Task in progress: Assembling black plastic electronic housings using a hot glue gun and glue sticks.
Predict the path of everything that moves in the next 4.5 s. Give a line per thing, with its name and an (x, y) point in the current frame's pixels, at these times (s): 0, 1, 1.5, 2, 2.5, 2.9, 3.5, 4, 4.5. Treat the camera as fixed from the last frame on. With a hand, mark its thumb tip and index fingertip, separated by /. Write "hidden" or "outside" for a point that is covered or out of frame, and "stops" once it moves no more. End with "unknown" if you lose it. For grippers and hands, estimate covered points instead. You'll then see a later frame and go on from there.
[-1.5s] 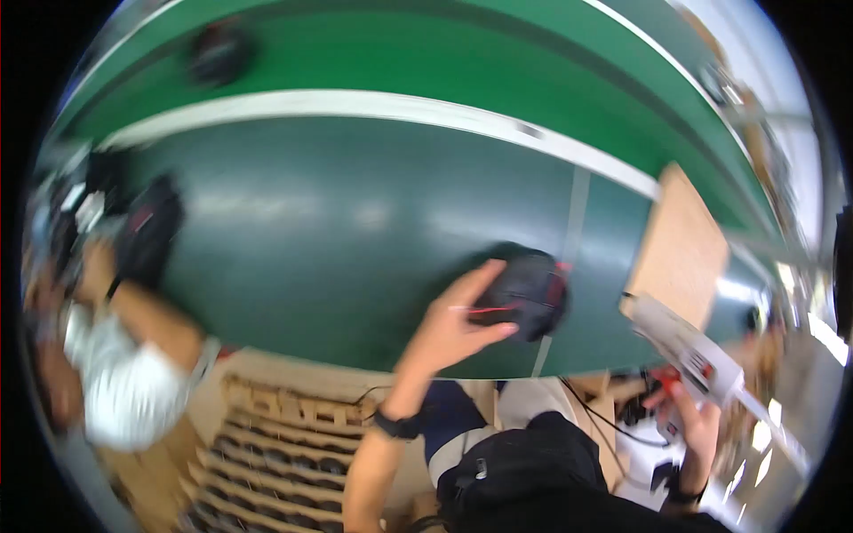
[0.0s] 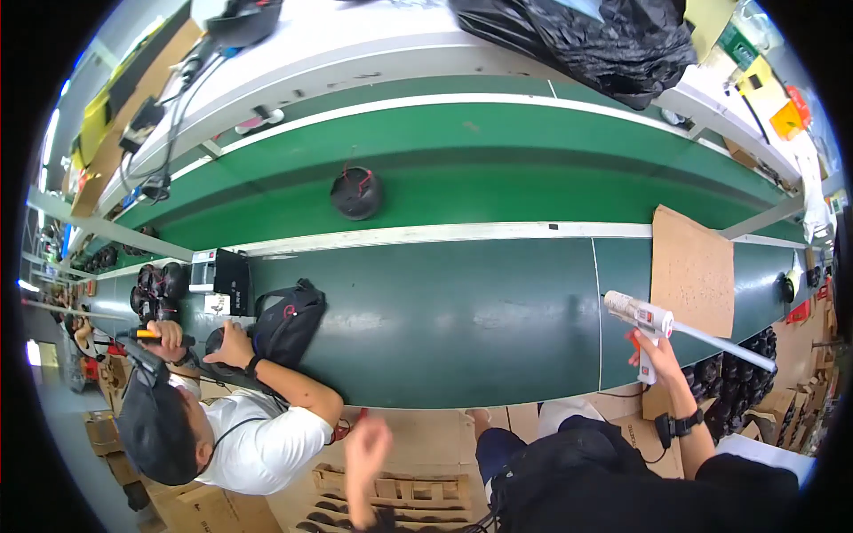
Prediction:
white hot glue gun: (641, 317) (643, 353) (606, 371) (588, 376) (587, 377) (589, 380) (592, 378) (609, 365) (600, 360)
left hand: (380, 432)/(378, 428) (540, 338)/(522, 301) (520, 357)/(512, 341) (524, 332)/(523, 318) (525, 332)/(522, 320) (524, 334)/(521, 323) (529, 346)/(525, 336) (552, 315)/(555, 308) (564, 296)/(562, 295)
right hand: (638, 335)/(633, 333) (633, 354)/(622, 344) (612, 370)/(604, 364) (598, 370)/(595, 358) (598, 373)/(596, 359) (600, 375)/(599, 362) (601, 372)/(601, 361) (611, 363)/(611, 352) (607, 358)/(609, 346)

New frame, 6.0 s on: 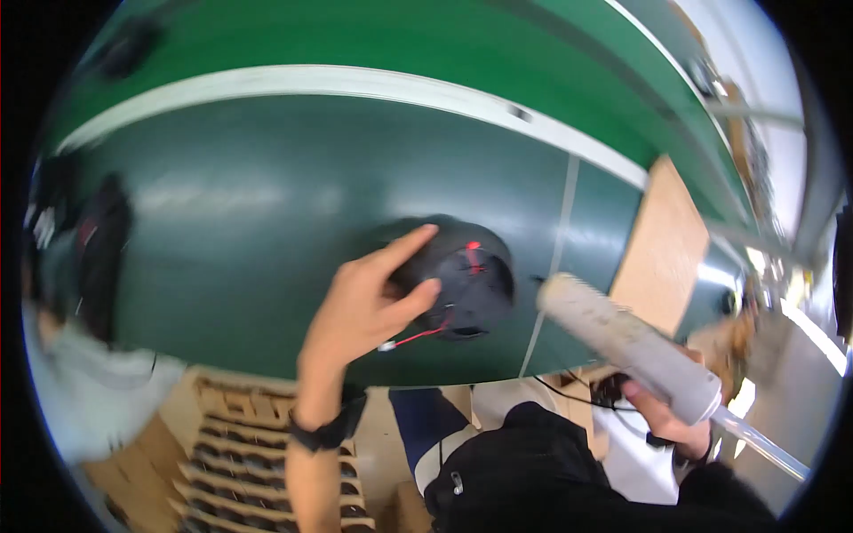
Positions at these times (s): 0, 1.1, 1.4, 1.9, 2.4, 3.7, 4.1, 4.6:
white hot glue gun: (633, 349) (623, 311) (636, 342) (624, 324) (636, 295) (619, 309) (546, 396) (524, 381)
black plastic housing with wires: (450, 277) outside hidden hidden hidden hidden hidden hidden
black plastic housing with wires: (127, 49) (127, 49) (127, 49) (127, 49) (127, 49) (438, 261) (468, 265) (468, 265)
left hand: (431, 291)/(425, 236) outside outside (302, 395)/(292, 385) (197, 146)/(192, 146) (428, 310)/(433, 252) (409, 285)/(401, 264) (432, 276)/(425, 263)
right hand: (628, 390)/(626, 363) (606, 360)/(604, 314) (612, 384)/(618, 345) (602, 386)/(601, 345) (621, 348)/(621, 326) (607, 363)/(593, 325) (568, 399)/(548, 370) (545, 394)/(538, 363)

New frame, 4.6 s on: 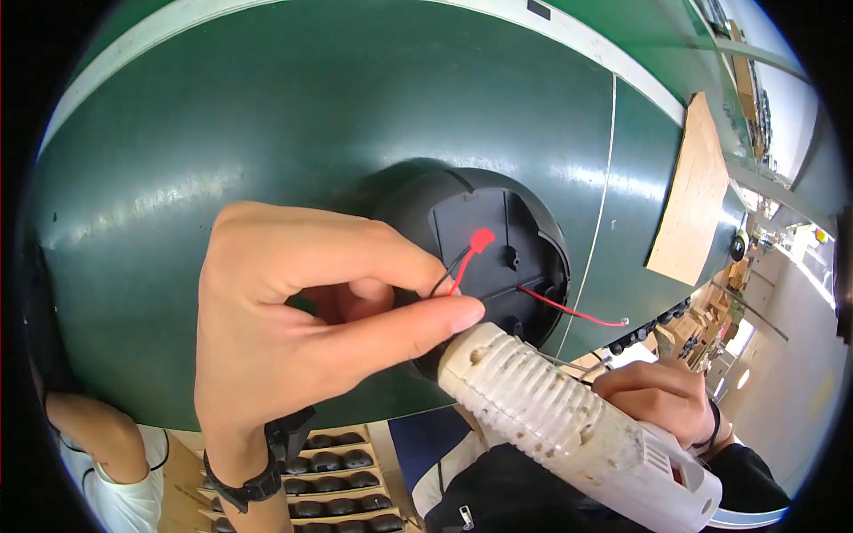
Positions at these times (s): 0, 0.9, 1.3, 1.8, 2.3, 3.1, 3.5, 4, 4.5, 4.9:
white hot glue gun: (580, 433) (571, 432) (579, 424) (575, 431) (570, 430) (601, 436) (599, 428) (597, 418) (597, 413) (602, 408)
left hand: (435, 315)/(419, 296) (441, 313)/(424, 292) (429, 322)/(413, 300) (423, 443)/(424, 429) (433, 338)/(435, 302) (512, 340)/(544, 302) (519, 294)/(543, 275) (551, 277)/(553, 261) (514, 307)/(527, 274) (445, 403)/(473, 369)
right hand: (607, 450)/(598, 407) (601, 445)/(603, 410) (604, 442)/(606, 407) (601, 447)/(604, 412) (598, 447)/(602, 414) (628, 445)/(619, 411) (619, 436)/(620, 401) (616, 433)/(626, 398) (613, 432)/(628, 408) (617, 431)/(635, 409)

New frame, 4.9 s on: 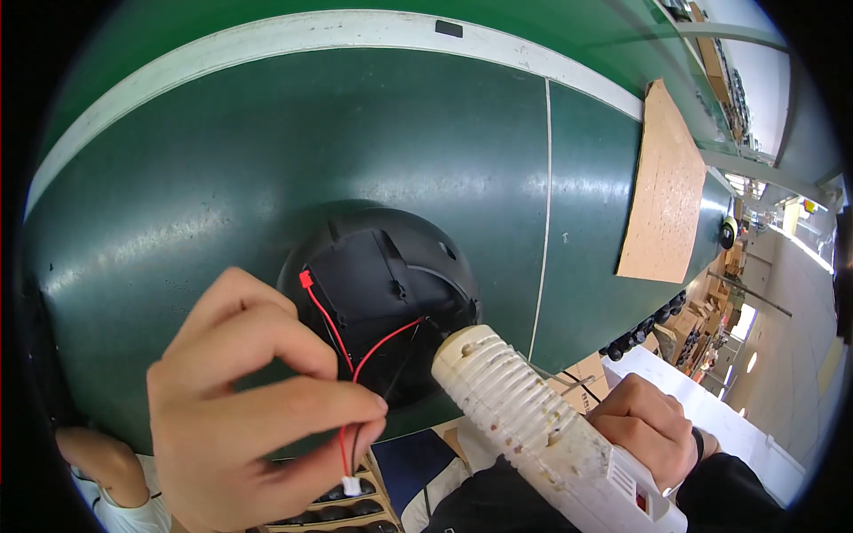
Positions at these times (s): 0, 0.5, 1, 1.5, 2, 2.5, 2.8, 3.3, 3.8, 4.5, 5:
white hot glue gun: (553, 433) (558, 436) (579, 426) (590, 418) (589, 421) (636, 381) (713, 307) (652, 197) (624, 244) (618, 330) (639, 344)
black plastic housing with wires: (380, 306) (380, 306) (380, 306) (378, 311) (378, 311) (393, 307) (279, 454) outside outside hidden hidden
left hand: (359, 431)/(367, 403) (384, 421)/(380, 366) (363, 408)/(311, 300) (394, 404)/(310, 254) (397, 406)/(307, 250) (415, 379)/(311, 252) (352, 480)/(207, 448) outside outside (223, 423)/(219, 418) unknown
right hand: (573, 455)/(591, 432) (574, 459)/(591, 432) (591, 453)/(595, 424) (596, 447)/(600, 421) (594, 449)/(599, 424) (631, 461)/(635, 412) (682, 387)/(670, 328) (653, 254)/(618, 218) (602, 321)/(587, 282) (608, 381)/(594, 348) (626, 384)/(626, 355)

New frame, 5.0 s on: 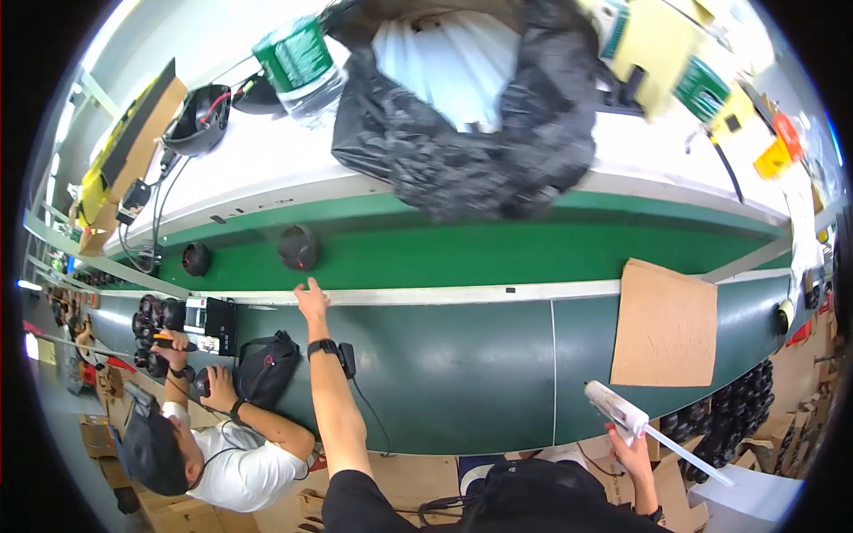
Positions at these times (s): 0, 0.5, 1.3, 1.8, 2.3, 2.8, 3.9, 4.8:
white hot glue gun: (618, 412) (624, 400) (544, 427) (537, 434) (526, 433) (527, 433) (531, 435) (545, 439)
black plastic housing with wires: (299, 248) (330, 257) (489, 387) stops
left hand: (312, 277)/(301, 284) (319, 269)/(308, 255) (466, 414)/(467, 405) (469, 402)/(473, 390) (471, 383)/(475, 371) (468, 385)/(472, 374) (456, 403)/(459, 394) (490, 389)/(488, 370)
right hand: (611, 434)/(613, 420) (614, 430)/(621, 408) (551, 433)/(544, 421) (544, 433)/(543, 425) (536, 433)/(536, 421) (535, 432)/(538, 423) (539, 436)/(541, 425) (551, 442)/(550, 427)

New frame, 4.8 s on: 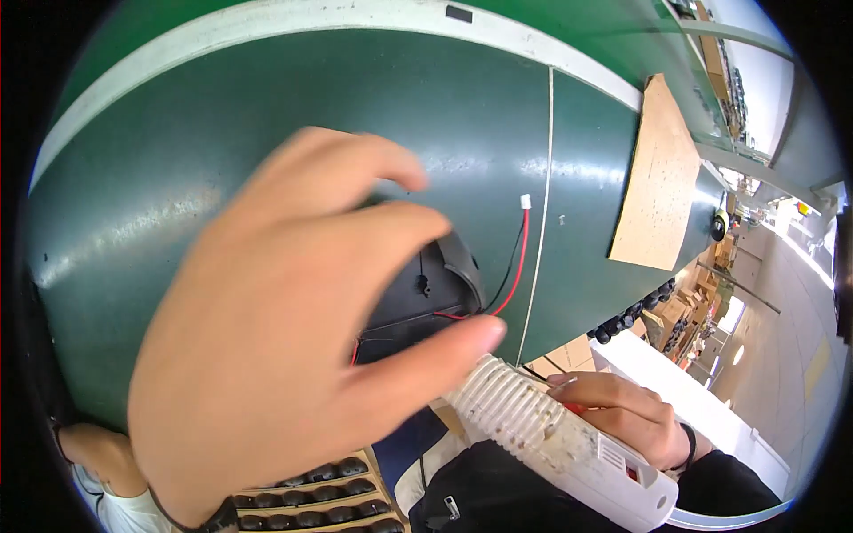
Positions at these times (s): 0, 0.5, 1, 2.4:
white hot glue gun: (560, 442) (558, 424) (564, 422) (602, 406)
black plastic housing with wires: (413, 293) (413, 293) (413, 293) (387, 286)
left hand: (406, 340)/(386, 262) (539, 286)/(498, 280) (523, 246)/(476, 248) (323, 319)/(307, 227)
right hand: (570, 444)/(571, 414) (569, 442)/(576, 413) (569, 447)/(581, 419) (618, 464)/(614, 426)

